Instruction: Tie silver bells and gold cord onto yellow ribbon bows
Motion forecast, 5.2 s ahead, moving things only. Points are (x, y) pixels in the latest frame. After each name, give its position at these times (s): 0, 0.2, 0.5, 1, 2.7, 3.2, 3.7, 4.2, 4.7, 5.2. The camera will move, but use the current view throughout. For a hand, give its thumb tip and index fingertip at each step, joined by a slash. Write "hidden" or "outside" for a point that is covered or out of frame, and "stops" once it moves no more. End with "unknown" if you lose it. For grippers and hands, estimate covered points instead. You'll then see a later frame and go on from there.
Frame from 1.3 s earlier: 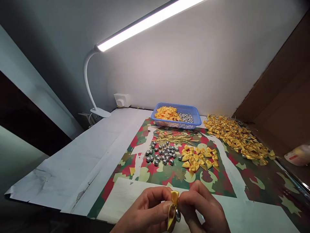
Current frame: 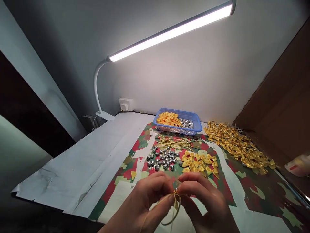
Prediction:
yellow ribbon bow with silver bell and gold cord: (176, 196) (176, 193) (174, 191) (175, 196) (172, 172) (173, 171) (181, 188) (181, 192) stops
left hand: (179, 191)/(173, 209) (178, 188)/(173, 205) (176, 183)/(172, 199) (172, 192)/(170, 209) (166, 176)/(168, 190) (166, 173)/(168, 187) (171, 192)/(176, 210) (171, 200)/(176, 190) (164, 194)/(179, 199) (173, 192)/(180, 202)
right hand: (183, 193)/(178, 196) (183, 192)/(177, 196) (185, 195)/(176, 200) (191, 192)/(188, 194) unknown

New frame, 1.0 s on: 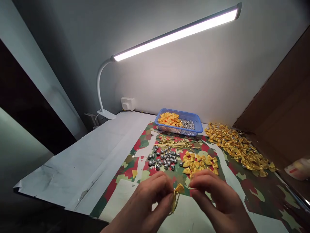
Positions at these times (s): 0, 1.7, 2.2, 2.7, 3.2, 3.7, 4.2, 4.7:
yellow ribbon bow with silver bell and gold cord: (176, 195) (173, 172) (174, 170) (182, 188) (182, 192) (183, 192) (184, 193) (186, 190)
left hand: (174, 191)/(171, 208) (168, 175)/(169, 190) (168, 172)/(170, 186) (172, 192)/(177, 209) (173, 199)/(178, 190) (166, 193)/(180, 198) (175, 191)/(182, 202) (177, 190)/(182, 191)

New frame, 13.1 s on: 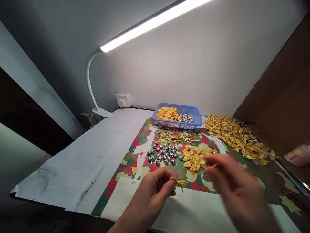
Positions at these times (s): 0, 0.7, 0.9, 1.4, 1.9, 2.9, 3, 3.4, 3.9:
yellow ribbon bow with silver bell and gold cord: (178, 182) (178, 188) (178, 189) (177, 187) (172, 182) (172, 188) (172, 188) (173, 186) (171, 179)
left hand: (177, 178)/(175, 188) (178, 182)/(178, 179) (175, 185)/(177, 194) (176, 175)/(175, 199) (176, 189)/(177, 198) (173, 183)/(170, 194) (171, 182)/(169, 193) (174, 184)/(173, 194) (172, 184)/(175, 196)
right hand: (199, 177)/(196, 173) (180, 187)/(178, 201) (183, 182)/(178, 192) unknown

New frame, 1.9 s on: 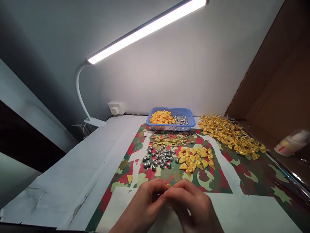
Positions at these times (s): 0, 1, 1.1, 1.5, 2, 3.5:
yellow ribbon bow with silver bell and gold cord: (168, 186) (169, 193) (169, 193) (170, 191) (168, 184) (166, 187)
left hand: (173, 193)/(174, 203) (169, 188)/(168, 199) (168, 187)/(166, 199) (170, 189)/(171, 199) (169, 189)/(172, 201) (165, 184)/(160, 196)
right hand: (171, 199)/(164, 202) (180, 194)/(175, 201) (182, 196)/(176, 202) (176, 193)/(169, 192) (173, 186)/(169, 191) (194, 174)/(193, 181)

